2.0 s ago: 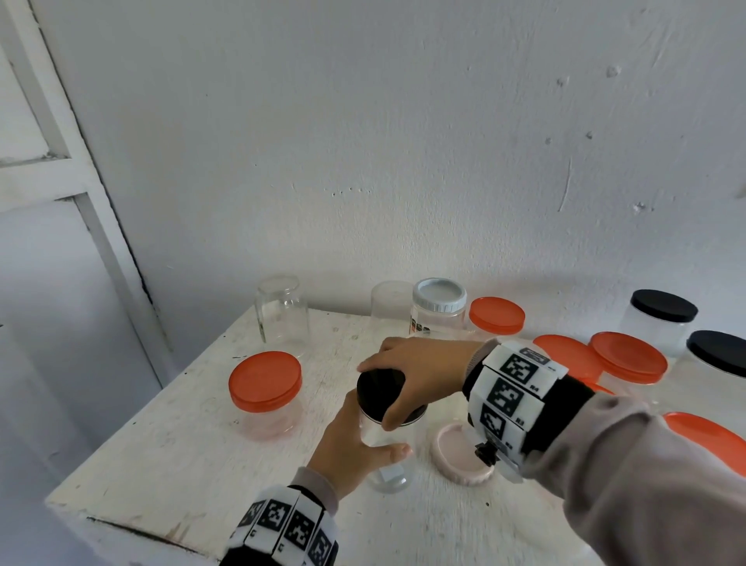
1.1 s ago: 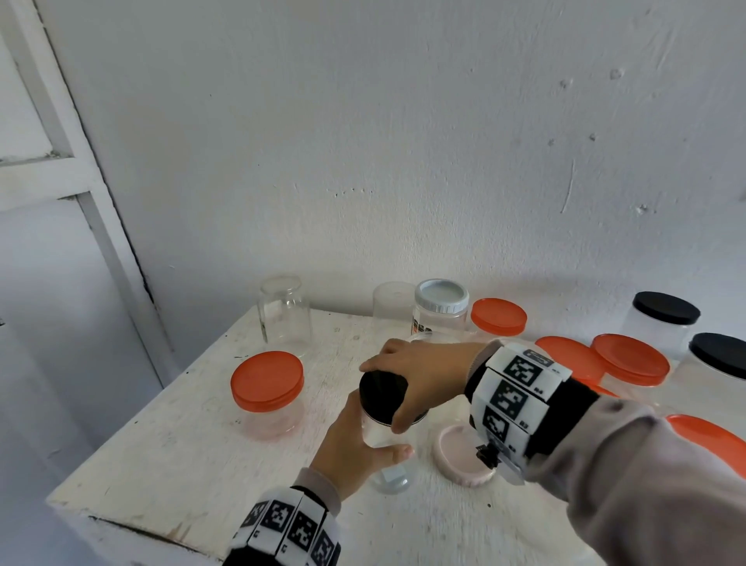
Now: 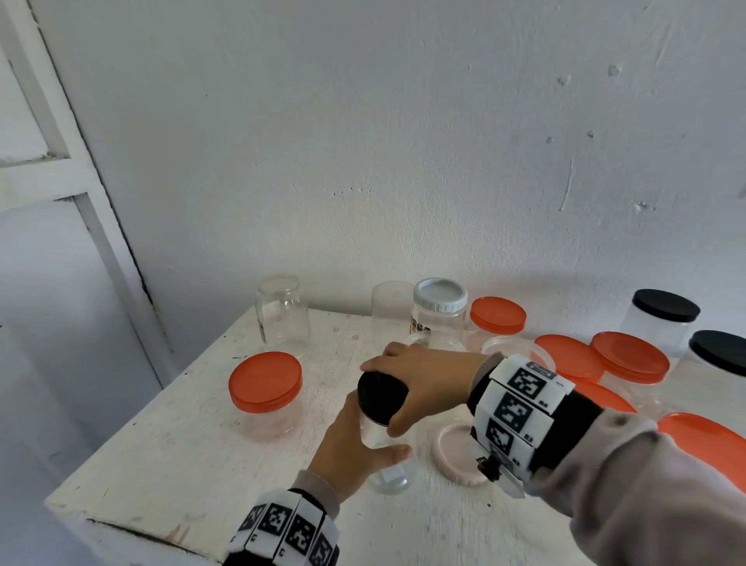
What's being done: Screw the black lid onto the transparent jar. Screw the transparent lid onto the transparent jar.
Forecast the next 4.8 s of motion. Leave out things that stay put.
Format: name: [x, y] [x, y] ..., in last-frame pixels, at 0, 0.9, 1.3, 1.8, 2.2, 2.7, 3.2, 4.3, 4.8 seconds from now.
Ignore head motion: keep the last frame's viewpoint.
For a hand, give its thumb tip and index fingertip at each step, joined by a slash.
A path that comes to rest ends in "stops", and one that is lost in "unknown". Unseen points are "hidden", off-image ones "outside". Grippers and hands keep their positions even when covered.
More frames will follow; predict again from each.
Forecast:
black lid: [387, 396] [387, 396] [386, 392] [386, 392] [388, 392] [387, 395] [380, 392] [331, 374] [326, 368]
narrow transparent jar: [389, 449] [390, 449] [390, 449] [389, 449] [390, 448] [389, 450] [380, 441] [331, 420] [327, 415]
wide transparent jar: [392, 310] [392, 310] [392, 310] [392, 310] [392, 310] [392, 310] [392, 310] hidden [363, 289]
left hand: [413, 446]/[381, 387] [413, 446]/[380, 386] [413, 445]/[381, 384] [413, 445]/[382, 384] [413, 445]/[381, 382] [414, 445]/[383, 387] [401, 438]/[370, 381] [347, 410]/[305, 356] [350, 416]/[317, 354]
right hand: [383, 429]/[359, 364] [386, 428]/[361, 364] [363, 422]/[373, 363] [362, 419]/[372, 359] [366, 420]/[375, 362] [375, 427]/[363, 359] [360, 355]/[362, 329] unknown

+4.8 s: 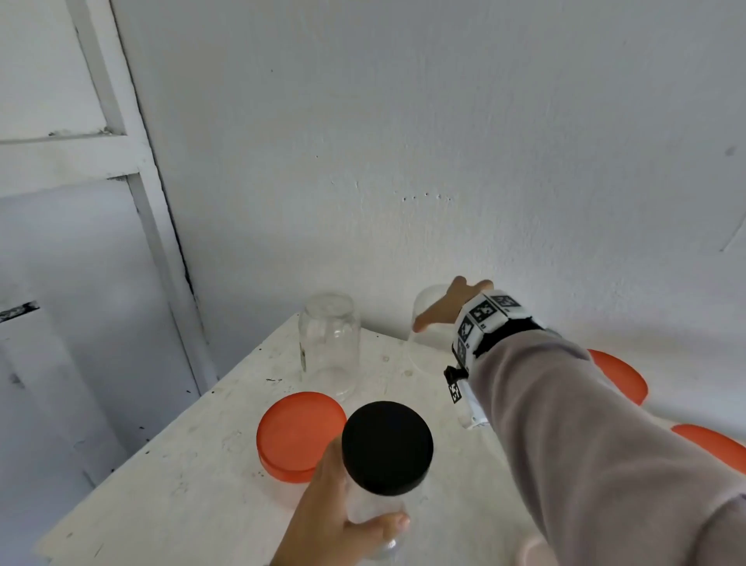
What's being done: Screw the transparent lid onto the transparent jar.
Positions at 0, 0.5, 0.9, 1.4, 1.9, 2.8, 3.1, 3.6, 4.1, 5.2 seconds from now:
black lid: [387, 447] [391, 442] [424, 425] [443, 443] stops
narrow transparent jar: [380, 511] [393, 511] [431, 496] [438, 511] stops
wide transparent jar: [434, 327] [526, 339] outside outside outside outside outside outside outside outside
left hand: [413, 522]/[374, 421] [421, 516]/[376, 432] [459, 492]/[383, 406] outside/[574, 490] outside outside/[600, 519] outside/[648, 549] outside outside outside
right hand: [423, 324]/[454, 298] [545, 347]/[580, 299] outside/[741, 534] outside outside outside outside outside outside outside

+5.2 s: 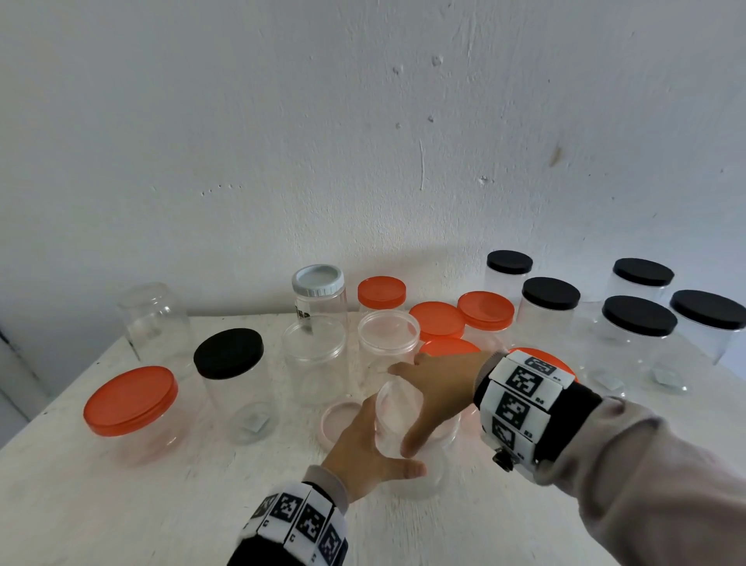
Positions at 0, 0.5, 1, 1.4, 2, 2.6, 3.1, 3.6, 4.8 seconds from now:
wide transparent jar: [416, 455] [417, 456] [416, 456] [416, 456] [418, 457] [414, 459] [407, 458] [401, 440] [396, 376]
transparent lid: [416, 410] [416, 409] [416, 410] [417, 411] [418, 410] [412, 412] [409, 411] [404, 392] [392, 340]
pale pink lid: [340, 425] [340, 425] [340, 425] [340, 425] [340, 425] [340, 425] [340, 425] [351, 421] [182, 479]
left hand: [428, 466]/[398, 388] [428, 465]/[396, 387] [430, 468]/[401, 389] [429, 467]/[402, 388] [429, 467]/[403, 388] [432, 468]/[400, 390] [402, 473]/[392, 392] [358, 445]/[360, 414] [221, 462]/[213, 421]
right hand: [402, 457]/[384, 373] [402, 462]/[383, 372] [385, 444]/[399, 376] [386, 438]/[396, 378] [390, 447]/[389, 376] [398, 450]/[382, 372] [382, 439]/[390, 368] [370, 421]/[389, 358] [263, 331]/[283, 288]

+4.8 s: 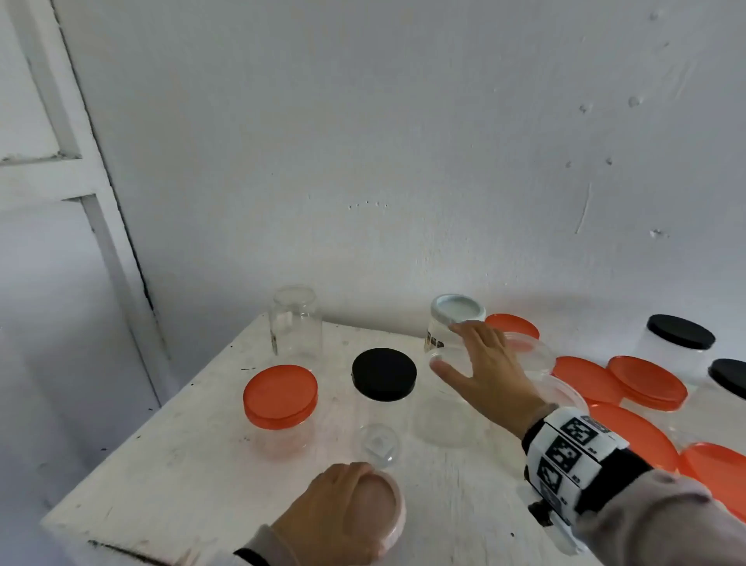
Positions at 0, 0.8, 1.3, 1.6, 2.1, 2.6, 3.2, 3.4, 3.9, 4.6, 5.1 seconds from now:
black lid: [384, 373] [389, 321] [399, 323] [405, 324] stops
narrow transparent jar: [381, 425] [393, 368] hidden hidden hidden hidden [406, 366] stops
pale pink lid: [375, 511] [303, 462] [271, 429] [253, 435] [268, 438] [308, 415] [415, 380] [459, 386] [530, 418] [568, 438] [555, 440]
transparent jar with label: [296, 324] [296, 324] [296, 324] [292, 326] [314, 327] [357, 357] [444, 442] [458, 452] [496, 472] [508, 490] [510, 498]
left hand: [380, 492]/[355, 440] [335, 482]/[304, 416] [299, 466]/[276, 405] [281, 466]/[252, 413] [290, 459]/[265, 413] [322, 426]/[293, 379] [427, 382]/[376, 343] [476, 397]/[417, 344] [539, 437]/[478, 369] [574, 469]/[511, 374] [555, 505]/[483, 389]
right hand: [426, 361]/[443, 319] [376, 338]/[398, 310] [301, 317]/[316, 287] [275, 332]/[295, 299] [312, 347]/[317, 294] [381, 381]/[408, 331] [483, 527]/[478, 433] [496, 548]/[485, 442] [513, 539]/[508, 428] [519, 512]/[518, 411] [558, 503]/[541, 381]

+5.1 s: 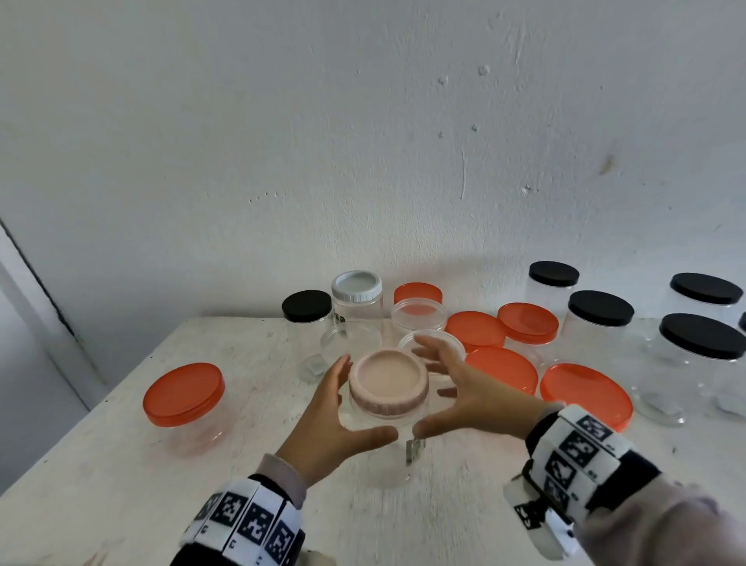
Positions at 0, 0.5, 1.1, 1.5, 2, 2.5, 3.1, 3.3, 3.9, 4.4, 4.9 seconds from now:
pale pink lid: [388, 380] [386, 381] [387, 381] [388, 382] [386, 384] [390, 384] [393, 382] [385, 382] [204, 247] [193, 253] [208, 265]
transparent jar with label: [390, 441] [387, 438] [389, 438] [390, 438] [389, 439] [392, 438] [391, 439] [384, 433] [228, 301] [205, 291] [216, 296]
jar with pale blue lid: [358, 307] [358, 307] [358, 307] [358, 307] [358, 307] [358, 307] [358, 307] [358, 307] [358, 307] [320, 274] [257, 278]
left hand: [403, 436]/[358, 351] [405, 438]/[377, 370] [405, 438]/[377, 371] [406, 440]/[376, 372] [406, 441]/[375, 369] [408, 436]/[378, 374] [398, 420]/[382, 342] [391, 421]/[374, 336] [188, 273]/[197, 230] [211, 262]/[191, 261] [227, 272]/[189, 263]
right hand: [406, 434]/[406, 335] [394, 409]/[339, 352] [374, 418]/[354, 353] [379, 420]/[350, 358] [364, 418]/[350, 354] [365, 409]/[356, 346] [370, 340]/[378, 301] [379, 305]/[379, 274] [385, 291]/[328, 276] [318, 274]/[314, 250] [236, 268]/[251, 245]

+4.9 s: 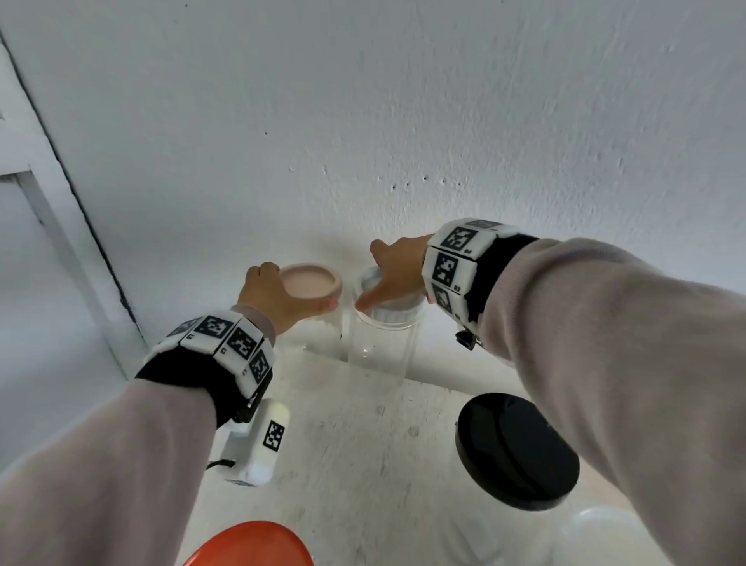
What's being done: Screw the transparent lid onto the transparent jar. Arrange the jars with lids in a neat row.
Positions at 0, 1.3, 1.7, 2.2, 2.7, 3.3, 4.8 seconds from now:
wide transparent jar: outside outside outside outside outside [537, 382] [596, 392]
transparent lid: outside outside outside outside outside [554, 353] [596, 368]
jar with pale blue lid: [385, 323] [400, 326] stops
transparent jar with clear lid: [606, 544] [606, 544] [606, 544] outside [674, 333] [472, 339] [497, 367]
left hand: [337, 302]/[280, 274] [465, 369]/[440, 293] outside/[665, 528] outside/[639, 542] outside/[689, 157] [487, 369]/[465, 290] [383, 512]/[371, 409]
right hand: [354, 303]/[379, 262] [582, 409]/[569, 348] outside outside outside [521, 386]/[550, 341] [474, 493]/[492, 384]

